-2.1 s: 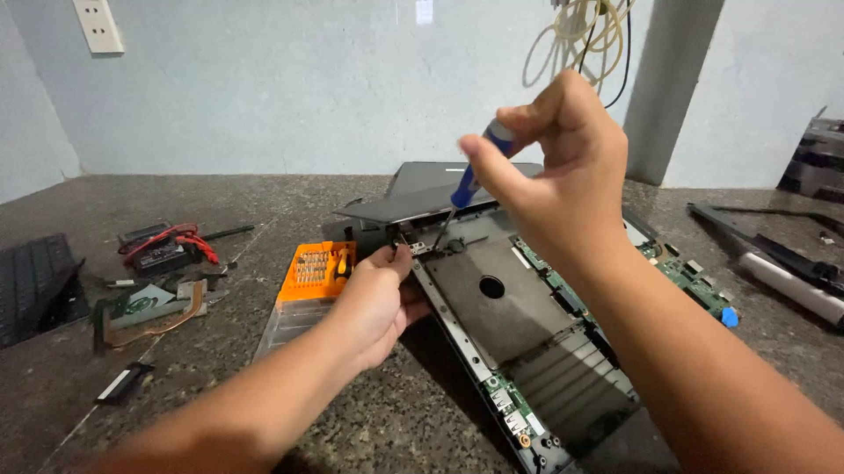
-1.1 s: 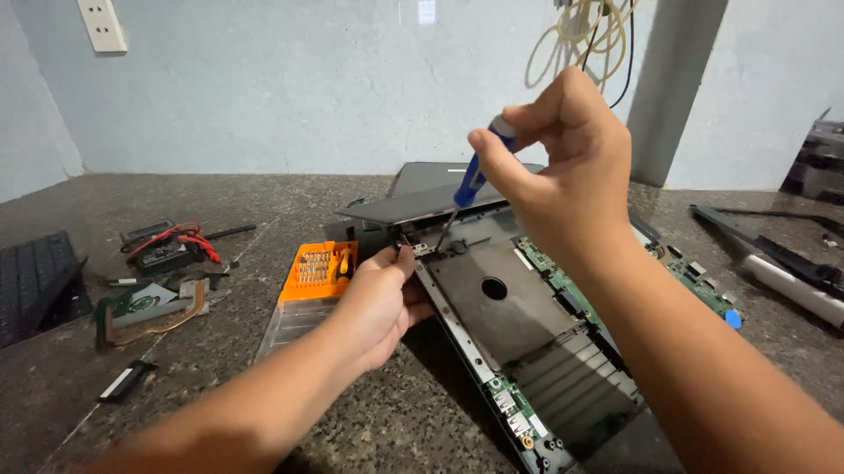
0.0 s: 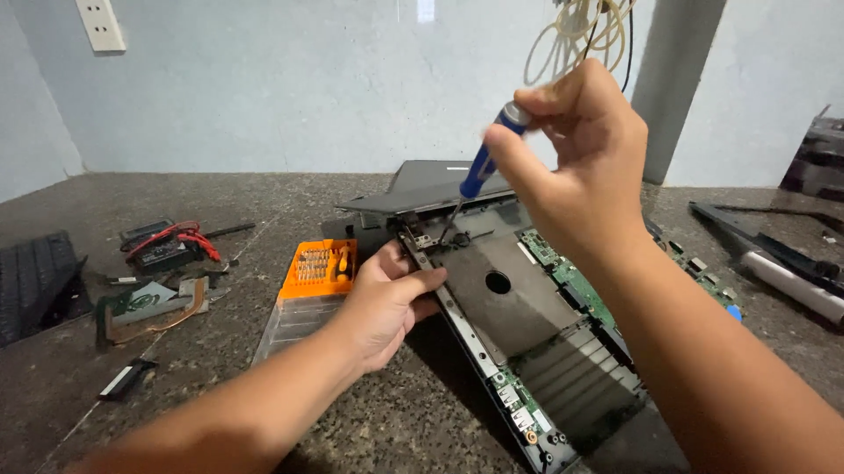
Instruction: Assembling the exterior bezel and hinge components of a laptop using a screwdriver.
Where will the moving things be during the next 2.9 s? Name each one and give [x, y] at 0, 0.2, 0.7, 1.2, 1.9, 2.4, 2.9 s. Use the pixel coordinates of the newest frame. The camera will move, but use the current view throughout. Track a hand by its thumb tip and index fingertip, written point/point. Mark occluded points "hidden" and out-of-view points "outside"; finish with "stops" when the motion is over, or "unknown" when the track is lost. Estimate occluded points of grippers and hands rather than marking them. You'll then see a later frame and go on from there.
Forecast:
blue-handled screwdriver: [484, 165] [482, 164] [485, 167] [479, 165] [479, 168] [533, 171] [712, 217]
left hand: [443, 272]/[426, 249] [445, 272]/[437, 247] [443, 275]/[429, 249] [445, 274]/[433, 250] [443, 275]/[432, 246] [431, 264]/[432, 257] [387, 234]/[390, 252]
right hand: [500, 127]/[534, 120] [482, 131]/[531, 125] [514, 135]/[535, 127] [494, 127]/[523, 124] [499, 138]/[528, 129] [565, 125]/[602, 126] [736, 232]/[752, 237]

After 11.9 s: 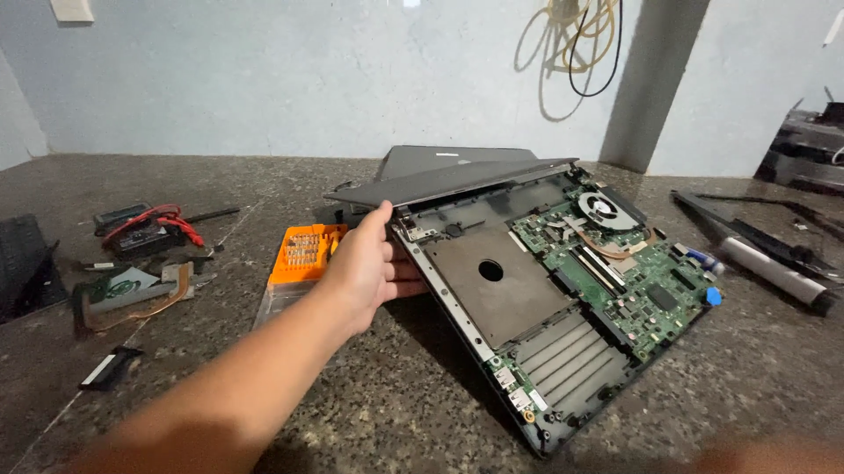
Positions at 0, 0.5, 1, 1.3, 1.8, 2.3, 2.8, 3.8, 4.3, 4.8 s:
partly disassembled brown laptop: [543, 280] [539, 284] [539, 285] [539, 284] [539, 285] [541, 284] [543, 286] [544, 288] [550, 288] [554, 264]
left hand: [382, 215]/[389, 235] [420, 230]/[392, 236] [414, 225]/[407, 228] [424, 237]/[426, 236] [431, 250]/[426, 234] [430, 246]/[425, 223] [383, 230]/[379, 232] [430, 242]/[386, 227] [354, 202]/[398, 226] [342, 179]/[446, 187]

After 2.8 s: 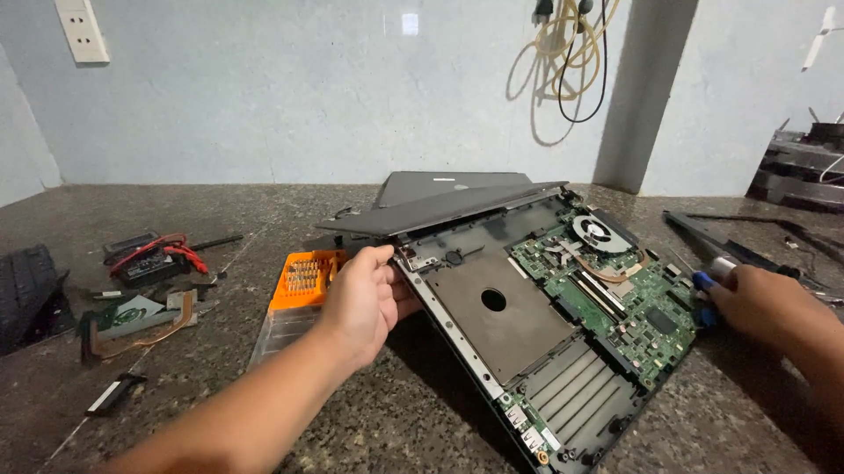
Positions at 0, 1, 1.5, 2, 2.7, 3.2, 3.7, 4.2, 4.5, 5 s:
partly disassembled brown laptop: [541, 305] [541, 307] [546, 307] [549, 283] [513, 36] [538, 114] [530, 151] [519, 234] [513, 270] [502, 287]
left hand: [383, 253]/[379, 254] [429, 264]/[385, 249] [354, 226]/[398, 248] [343, 205]/[442, 211] [390, 210]/[392, 223] [327, 110]/[363, 122] [352, 131]/[360, 142] [378, 196]/[386, 203] [377, 232]/[390, 241] [376, 246]/[383, 258]
right hand: [706, 285]/[732, 305] [709, 292]/[734, 305] [506, 341]/[547, 240] [482, 293]/[453, 218] [601, 208]/[614, 44] [717, 191]/[728, 81] [704, 209]/[688, 151] [667, 231]/[650, 243] [645, 250]/[642, 269] [621, 248]/[621, 270]

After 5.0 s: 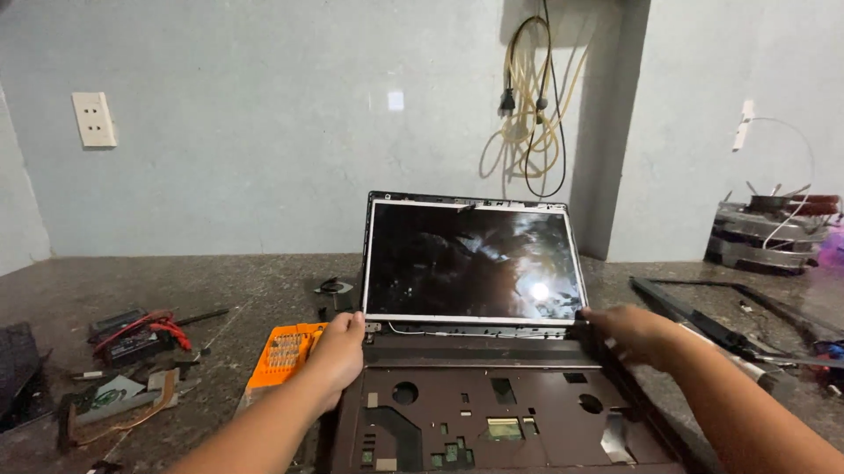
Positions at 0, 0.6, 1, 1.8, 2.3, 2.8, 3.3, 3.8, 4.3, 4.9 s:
partly disassembled brown laptop: [475, 349] [473, 360] [476, 370] [476, 372] [476, 375] [476, 380] stops
left hand: [356, 313]/[363, 324] [352, 317]/[354, 318] [362, 337]/[347, 321] [365, 340]/[353, 327] [364, 335]/[353, 323] [353, 316]/[352, 314] [358, 299]/[360, 308] [355, 294]/[368, 313] [352, 292]/[363, 309] [351, 295]/[350, 302]
right hand: [581, 310]/[586, 329] [582, 312]/[578, 309] [578, 327]/[579, 314] [577, 337]/[577, 303] [577, 337]/[572, 307] [577, 317]/[573, 302] [595, 284]/[583, 288] [623, 274]/[605, 281] [621, 282]/[607, 302] [594, 286]/[579, 291]

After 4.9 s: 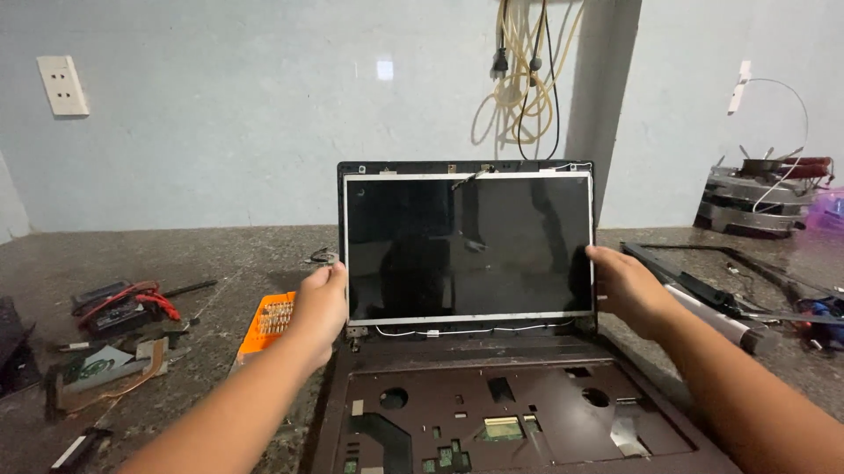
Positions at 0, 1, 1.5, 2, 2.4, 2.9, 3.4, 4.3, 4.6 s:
partly disassembled brown laptop: [475, 344] [464, 326] [465, 319] [466, 320] [463, 322] stops
black screen bezel: [712, 280] [712, 280] [712, 280] [712, 280] [712, 280] [721, 276] [730, 274] [499, 163] [496, 173]
left hand: [341, 263]/[341, 271] [350, 286]/[337, 285] [355, 293]/[339, 281] [354, 296]/[343, 277] [348, 303]/[345, 281] [345, 314]/[341, 292] [345, 315]/[342, 293] [290, 223]/[342, 230] [319, 241]/[328, 242]
right hand: [586, 250]/[572, 256] [568, 295]/[568, 289] [579, 289]/[575, 277] [577, 292]/[574, 287] [609, 287]/[607, 288] [653, 294]/[702, 310] [684, 288]/[690, 278] [586, 281]/[541, 279] [596, 274]/[542, 278]

